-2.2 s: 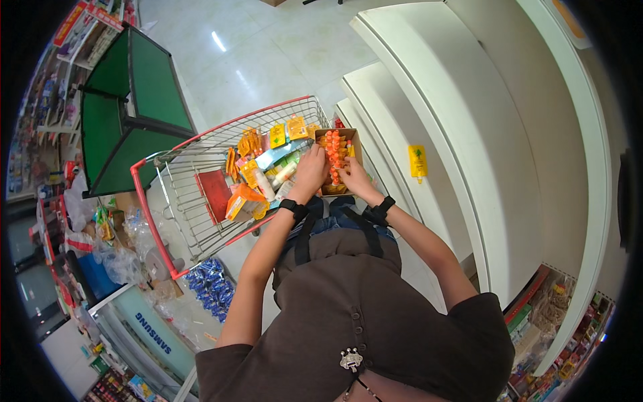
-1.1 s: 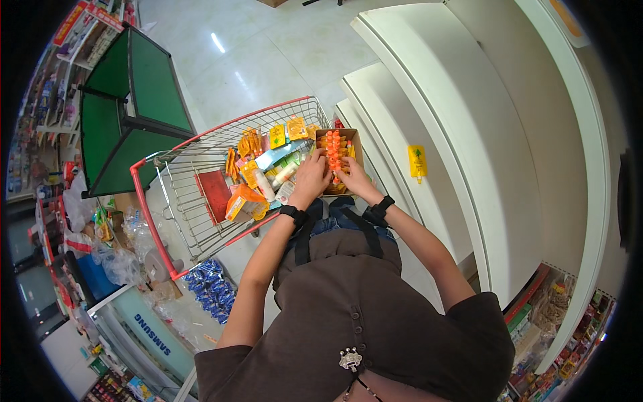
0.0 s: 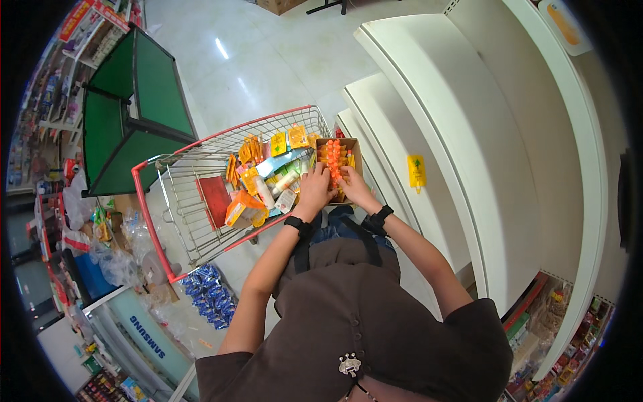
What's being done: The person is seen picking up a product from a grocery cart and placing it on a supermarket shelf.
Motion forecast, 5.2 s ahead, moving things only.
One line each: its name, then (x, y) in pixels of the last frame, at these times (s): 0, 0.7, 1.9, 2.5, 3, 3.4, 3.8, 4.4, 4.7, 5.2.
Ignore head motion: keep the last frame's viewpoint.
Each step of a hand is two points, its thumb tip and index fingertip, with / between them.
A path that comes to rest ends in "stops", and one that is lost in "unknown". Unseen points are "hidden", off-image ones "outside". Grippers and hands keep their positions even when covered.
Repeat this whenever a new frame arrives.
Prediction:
left hand: (333, 191)/(327, 172) (330, 189)/(326, 176) (324, 187)/(324, 177) (322, 186)/(324, 172) (322, 184)/(323, 165) (323, 187)/(323, 163) (326, 184)/(327, 156) stops
right hand: (338, 178)/(342, 169) (345, 197)/(350, 193) (334, 205)/(339, 208) (333, 203)/(337, 206) (332, 202)/(338, 203) (345, 188)/(349, 194) (355, 163)/(341, 165) (358, 161)/(343, 162) (351, 163)/(339, 164) (352, 158)/(341, 160)

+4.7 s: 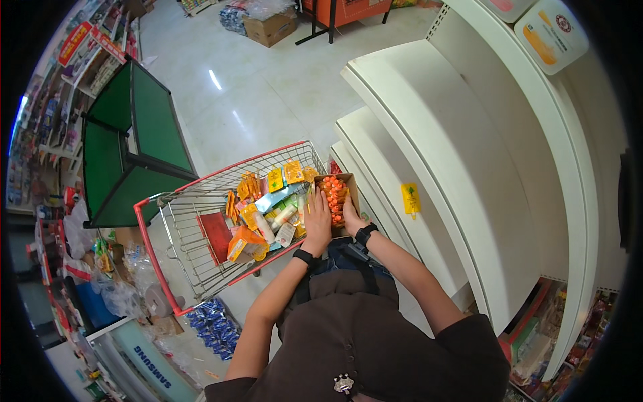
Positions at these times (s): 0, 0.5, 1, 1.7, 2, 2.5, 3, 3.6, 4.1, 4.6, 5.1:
left hand: (323, 219)/(321, 192) (323, 216)/(321, 190) (321, 217)/(319, 192) (322, 216)/(320, 192) (323, 218)/(321, 193) (322, 217)/(320, 192) (325, 216)/(324, 190) (321, 219)/(317, 192) (324, 219)/(320, 192) (324, 223)/(315, 191) (332, 229)/(317, 191)
right hand: (346, 194)/(335, 196) (347, 190)/(337, 192) (348, 184)/(342, 185) (343, 181)/(341, 188) (343, 184)/(337, 190) (345, 184)/(335, 186) (349, 183)/(338, 187) (341, 182)/(335, 185) (345, 182)/(335, 181) (341, 187)/(325, 191) (341, 187)/(325, 191)

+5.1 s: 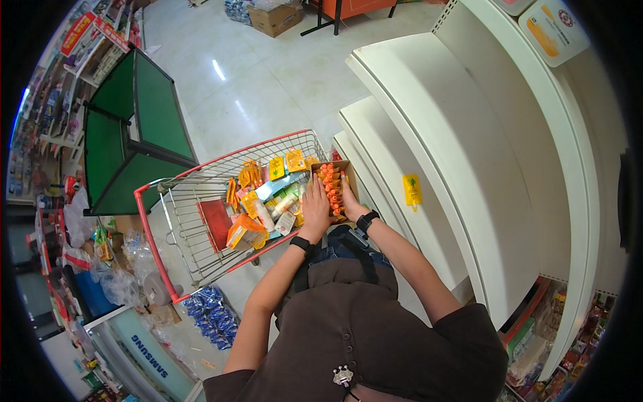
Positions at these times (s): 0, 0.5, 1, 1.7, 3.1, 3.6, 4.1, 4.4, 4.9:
orange cardboard display box: (333, 191) (335, 190) (336, 190) (334, 192) (348, 208) (342, 205) (332, 195) (330, 190) (331, 189)
row of orange-capped pouches: (332, 188) (334, 187) (335, 187) (330, 189) (348, 204) (340, 201) (328, 187) stops
orange-capped pouch: hidden hidden hidden hidden (247, 184) (245, 193) (323, 202) (325, 205) (328, 210)
left hand: (332, 218)/(319, 179) (336, 216)/(321, 177) (336, 213)/(323, 177) (329, 208)/(305, 176) (253, 191)/(251, 189) (247, 197)/(239, 185) (315, 227)/(336, 200) (337, 228)/(357, 208) (342, 215)/(353, 203)
right hand: (343, 176)/(327, 180) (345, 178)/(329, 186) (345, 182)/(331, 191) (340, 185)/(325, 190) (356, 196)/(345, 202) (350, 195)/(338, 200) (343, 186)/(328, 194) (343, 185)/(326, 192) (342, 183)/(323, 189)

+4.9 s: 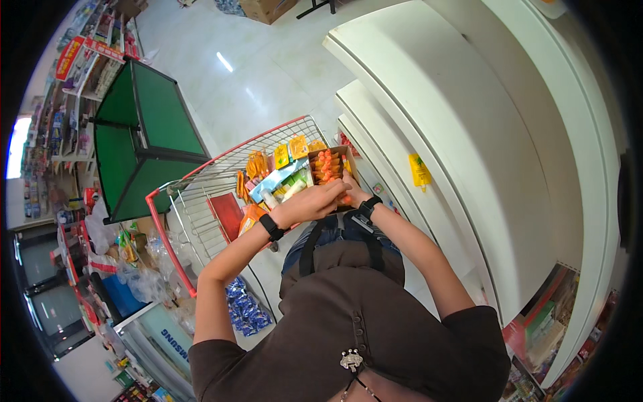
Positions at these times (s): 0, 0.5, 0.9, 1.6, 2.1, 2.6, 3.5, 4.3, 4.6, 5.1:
orange cardboard display box: (333, 174) (328, 179) (330, 178) (330, 176) (327, 182) (330, 180) (326, 180) (341, 175) (343, 176) (398, 193)
row of orange-capped pouches: (328, 169) (325, 176) (325, 174) (325, 172) (323, 183) (324, 182) (322, 187) (337, 181) (338, 182) (397, 194)
left hand: (337, 205)/(347, 191) (325, 206)/(328, 195) (334, 210)/(332, 205) (335, 201)/(332, 196) (323, 180)/(320, 170) (312, 154)/(311, 152) (302, 179)/(300, 177) (315, 182)/(312, 181) (315, 182)/(313, 181) (265, 220)/(250, 206)
right hand: (342, 167)/(324, 175) (339, 166)/(328, 178) (340, 167)/(331, 174) (336, 169)/(330, 178) (349, 177)/(349, 178) (358, 187)/(351, 177) (357, 168)/(350, 165) (369, 162)/(371, 150) (361, 161)/(366, 161) (428, 201)/(430, 203)

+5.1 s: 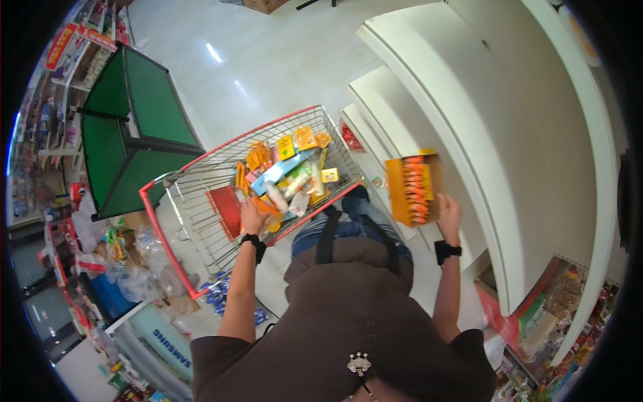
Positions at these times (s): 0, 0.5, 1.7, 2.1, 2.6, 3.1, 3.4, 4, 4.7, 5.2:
orange cardboard display box: (414, 188) (454, 227) (462, 216) stops
row of orange-capped pouches: (415, 189) (464, 225) (468, 212) stops
white and orange display carton: (265, 213) (262, 212) (347, 174) (358, 194) (347, 198) (357, 195) (353, 194) (374, 203) (373, 213) (366, 206)
yellow spouted pouch: (286, 147) (286, 147) (286, 147) (286, 147) (289, 145) (300, 155) (364, 165) (395, 185) (376, 193) (357, 188)
left hand: (270, 212)/(255, 196) (244, 206)/(240, 206) (321, 187)/(323, 184) (294, 155)/(281, 158) (300, 150)/(282, 151) (310, 170)/(285, 154) (370, 190)/(350, 156) (393, 207)/(393, 174) (351, 220)/(356, 195) (342, 225)/(343, 201)
right hand: (441, 197)/(442, 199) (465, 244)/(464, 245) (377, 166)/(379, 160) (387, 188)/(387, 190) (379, 199)/(379, 192) (388, 189)/(386, 195) (388, 189)/(386, 192) (411, 204)/(400, 208) (432, 189)/(433, 188) (436, 184)/(441, 184)

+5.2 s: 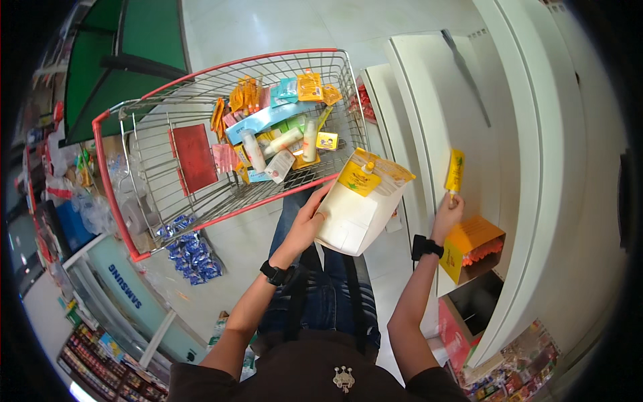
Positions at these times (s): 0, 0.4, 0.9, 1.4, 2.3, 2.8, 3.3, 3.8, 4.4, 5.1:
white and orange display carton: (363, 203) (344, 197) (297, 179) (261, 168) (243, 184) (232, 194) (229, 195) (224, 185) (231, 161) (233, 165)
yellow spouted pouch: (360, 178) (327, 170) (263, 151) (228, 142) hidden hidden hidden hidden hidden hidden
yellow spouted pouch: (454, 171) (461, 168) (445, 151) (222, 167) (219, 170) (206, 180) (206, 182) (202, 173) hidden hidden
yellow spouted pouch: hidden hidden hidden hidden hidden hidden hidden (231, 110) (190, 146) (224, 156)
left hand: (323, 217)/(333, 185) (305, 217)/(311, 180) (263, 202)/(264, 165) (234, 187)/(237, 153) (221, 214)/(222, 184) (215, 229)/(212, 196) (217, 226)/(213, 195) (213, 217)/(208, 189) (212, 188)/(212, 162) (215, 198)/(214, 177)
right hand: (449, 194)/(454, 195) (476, 188)/(475, 190) (477, 155)/(483, 153) (257, 153)/(251, 147) (246, 86)/(250, 89) (255, 119)/(256, 118) (259, 117)/(258, 115) (237, 106)/(240, 101) (204, 140)/(203, 134) (236, 77)/(239, 80)

